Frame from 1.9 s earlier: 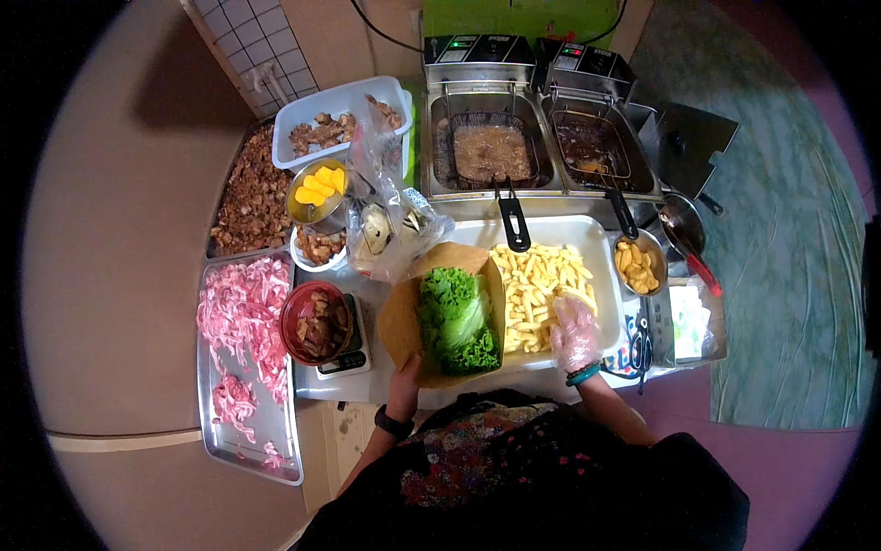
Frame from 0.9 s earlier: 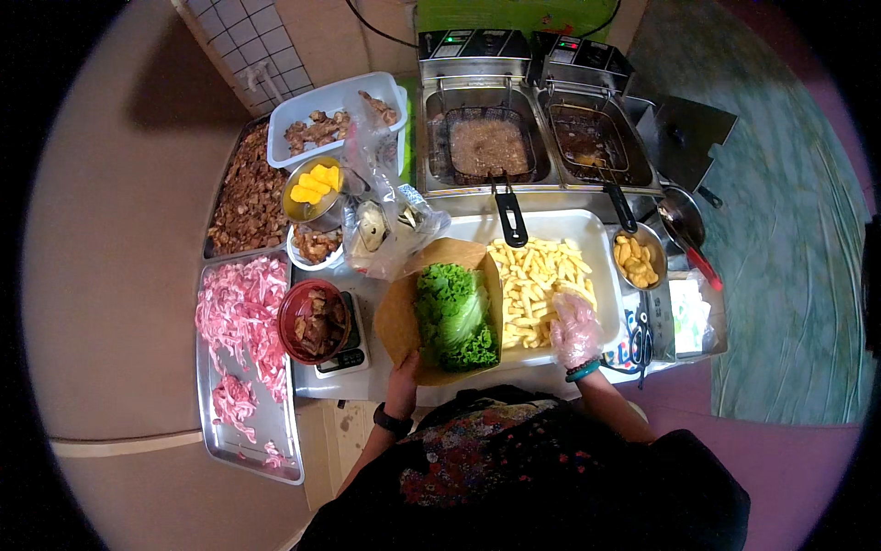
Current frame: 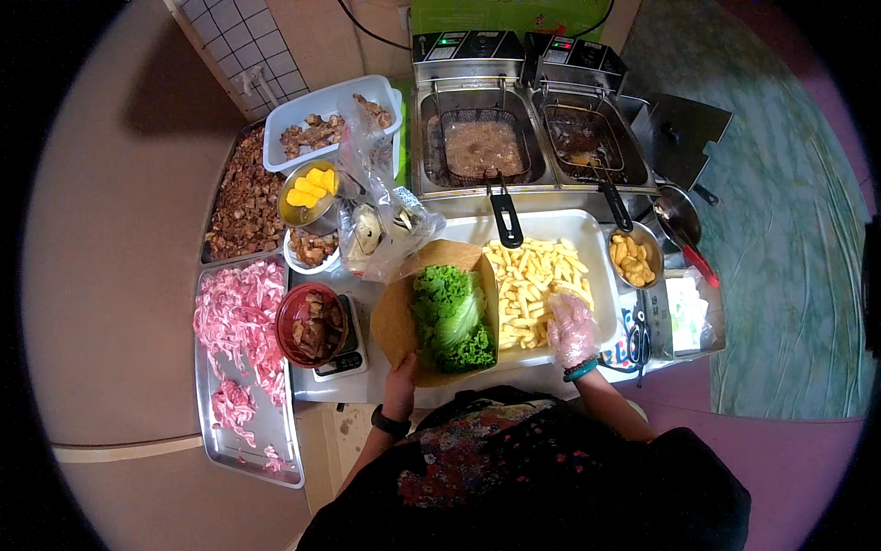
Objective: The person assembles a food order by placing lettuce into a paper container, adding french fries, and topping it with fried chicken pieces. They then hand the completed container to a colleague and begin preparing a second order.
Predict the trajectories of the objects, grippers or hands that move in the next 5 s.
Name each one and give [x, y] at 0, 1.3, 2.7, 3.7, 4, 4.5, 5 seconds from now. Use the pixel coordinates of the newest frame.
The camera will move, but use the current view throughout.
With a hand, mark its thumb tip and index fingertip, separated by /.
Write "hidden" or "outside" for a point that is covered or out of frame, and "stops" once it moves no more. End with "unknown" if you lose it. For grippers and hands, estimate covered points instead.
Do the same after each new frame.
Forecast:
brown paper container with lettuce: [440, 314] [440, 314] [441, 314] [460, 315] stops
left hand: [413, 358]/[414, 348] [411, 356]/[415, 349] [409, 355]/[415, 349] [423, 352]/[425, 336] [424, 352]/[419, 328] [420, 346]/[425, 333] [423, 347]/[427, 334]

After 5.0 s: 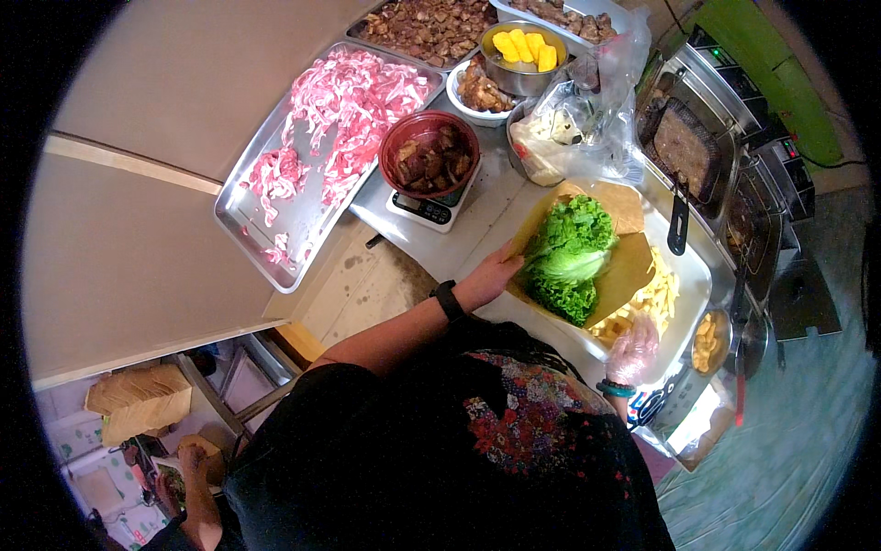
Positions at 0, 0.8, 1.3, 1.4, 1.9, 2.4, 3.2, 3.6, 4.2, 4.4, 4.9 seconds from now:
brown paper container with lettuce: [578, 256] [573, 256] [570, 252] [570, 251] [570, 251] [571, 252] [569, 253] [566, 252] [554, 243] stops
left hand: [524, 258]/[532, 249] [519, 260]/[523, 246] [518, 259]/[522, 251] [518, 259]/[523, 250] [518, 262]/[522, 252] [518, 263]/[522, 254] [516, 262]/[520, 252] [515, 261]/[518, 253] [504, 257]/[508, 253] stops

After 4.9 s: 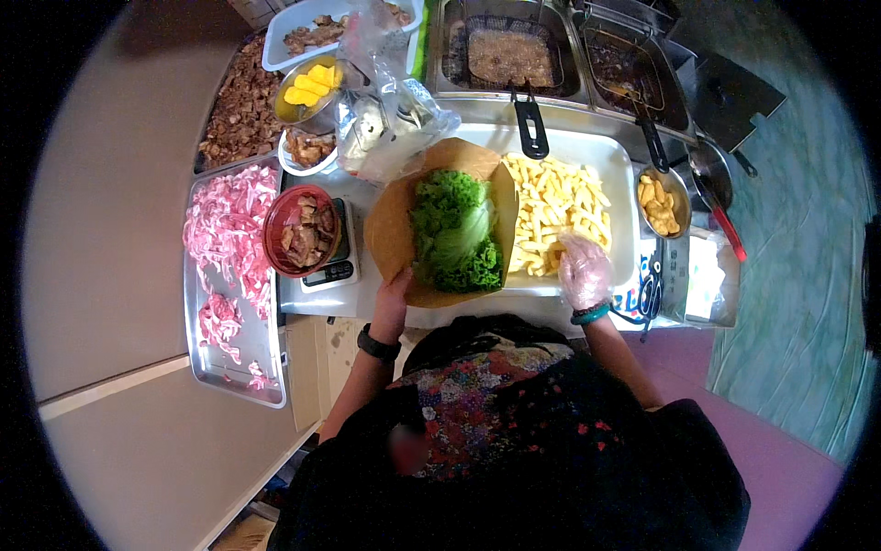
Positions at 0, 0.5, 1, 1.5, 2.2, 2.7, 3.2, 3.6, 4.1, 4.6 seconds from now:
brown paper container with lettuce: [447, 226] [452, 225] [452, 225] [480, 220] [484, 199] [492, 213] [492, 215] stops
left hand: [407, 269]/[410, 262] [411, 272]/[414, 265] [413, 274]/[413, 263] [431, 258]/[434, 243] [438, 240]/[437, 228] [450, 240]/[451, 226] [518, 250]/[505, 205] [599, 260]/[599, 247] [601, 266]/[603, 252] [492, 262]/[451, 202]
right hand: [568, 258]/[567, 235] [572, 251]/[572, 224] [584, 216]/[587, 205] [603, 205]/[596, 192] [592, 186]/[592, 185] [612, 211]/[613, 213] [612, 228]/[609, 228] [609, 255]/[608, 249] [644, 240]/[645, 242] [718, 175]/[726, 178]

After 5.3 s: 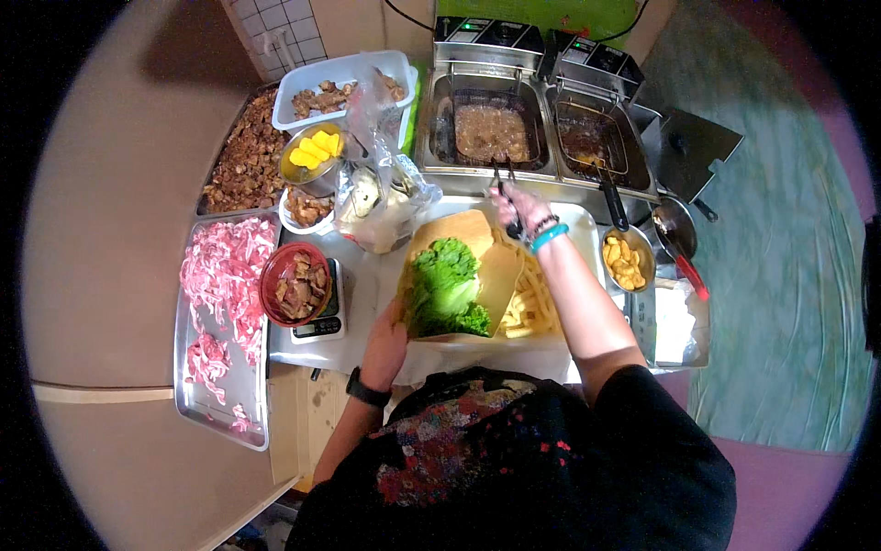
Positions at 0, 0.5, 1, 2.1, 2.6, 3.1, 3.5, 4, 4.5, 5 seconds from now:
brown paper container with lettuce: [454, 280] [444, 289] [440, 274] [446, 259] stops
wire fryer basket with black handle: [491, 129] [499, 109] [493, 112] [499, 112] [499, 104] [494, 117] [492, 101] [499, 111] [503, 101] [513, 140]
batch of fried meat strips: [491, 132] [494, 108] [490, 119] [495, 121] [496, 123] [488, 135] [485, 122] [489, 125] [492, 122] [514, 171]
left hand: [399, 324]/[400, 297] [391, 326]/[399, 319] [393, 314]/[399, 311] [406, 306]/[408, 289] [405, 302]/[410, 287] [407, 298]/[408, 284] [407, 296]/[408, 281] stops
right hand: [503, 185]/[494, 193] [523, 195]/[508, 202] [526, 200]/[509, 204] [529, 205]/[512, 213] [540, 200]/[520, 210] [539, 198]/[522, 208] [546, 195]/[525, 202] [541, 200]/[526, 207] [547, 208]/[530, 214] [533, 298]/[529, 288]

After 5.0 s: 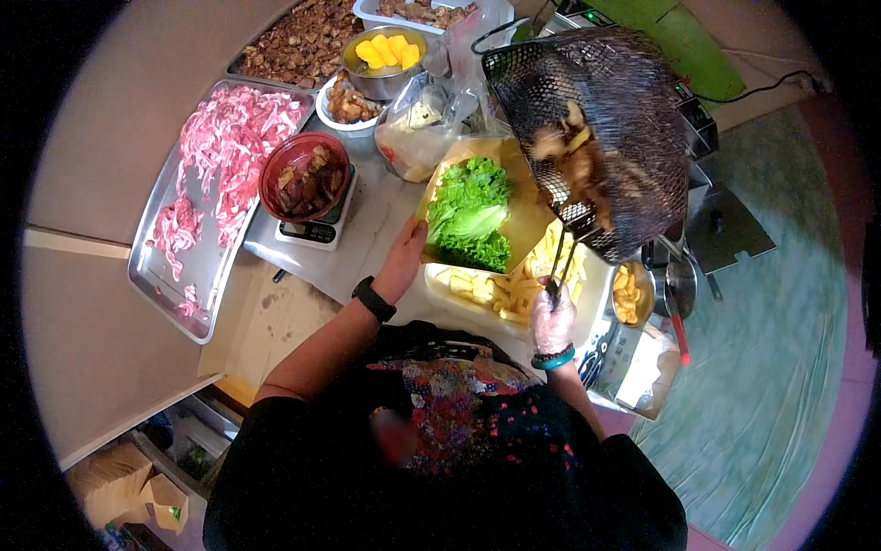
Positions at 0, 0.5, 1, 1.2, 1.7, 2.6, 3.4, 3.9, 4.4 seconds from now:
brown paper container with lettuce: [478, 209] [462, 223] [490, 228] [503, 252] [497, 252] [497, 252] [497, 252] [497, 252] [509, 254]
wire fryer basket with black handle: [592, 138] [523, 160] [638, 131] [688, 125] [603, 118] [584, 96] [580, 108] [559, 113] [559, 113]
red and yellow plastic bowl: [304, 178] [304, 178] [304, 178] [304, 178] [305, 180] outside [621, 37] [271, 125] [310, 175]
batch of fried meat strips: [581, 165] [449, 227] [478, 237] [492, 259] [493, 263] [493, 263] [493, 263] [493, 263] [510, 259]
portion of brown meat chunks: [308, 183] [308, 183] [308, 183] [308, 183] [309, 184] [391, 10] [581, 115] hidden hidden
left hand: [423, 227]/[429, 220] [423, 218]/[424, 212] [428, 229]/[437, 222] [455, 263]/[458, 252] [306, 223]/[302, 222] [332, 20]/[343, 20] [572, 22]/outside [244, 169]/[252, 167] [304, 217]/[302, 240]
right hand: [543, 290]/[544, 279] [526, 299]/[538, 286] [557, 288]/[564, 281] [593, 279]/[594, 274] [608, 240]/[598, 232] [593, 203]/[575, 192] [591, 175]/[567, 168] [532, 285]/[524, 289] [519, 314]/[531, 293]

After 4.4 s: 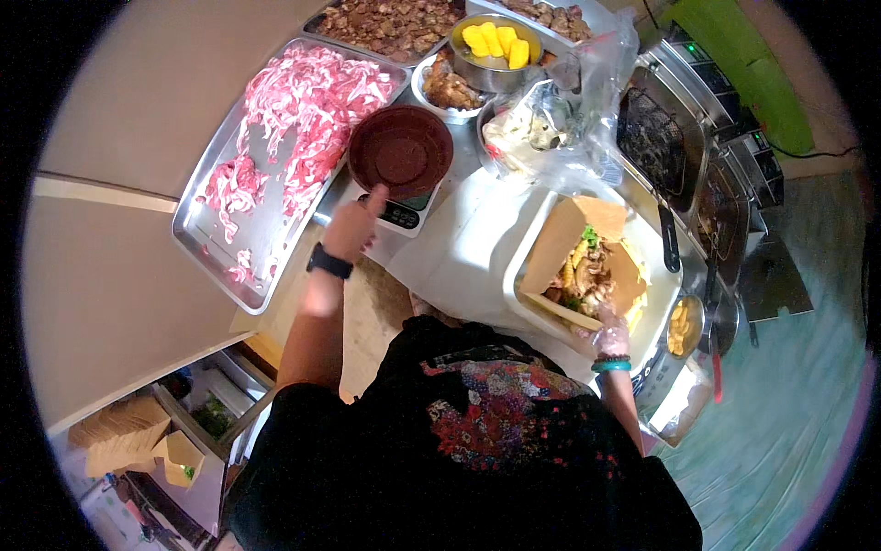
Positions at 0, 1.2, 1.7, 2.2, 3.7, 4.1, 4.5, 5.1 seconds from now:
brown paper container with lettuce: [584, 269] [249, 396] [226, 547] outside outside outside outside outside
batch of fried meat strips: [585, 275] [253, 408] [221, 543] outside outside outside outside outside
left hand: [388, 200]/[379, 222] [276, 453]/[271, 431] outside/[244, 543] outside outside outside outside outside
right hand: [580, 328]/[594, 309] [269, 411]/[254, 371] [220, 446]/[213, 432] [216, 515]/[217, 515] outside outside outside outside

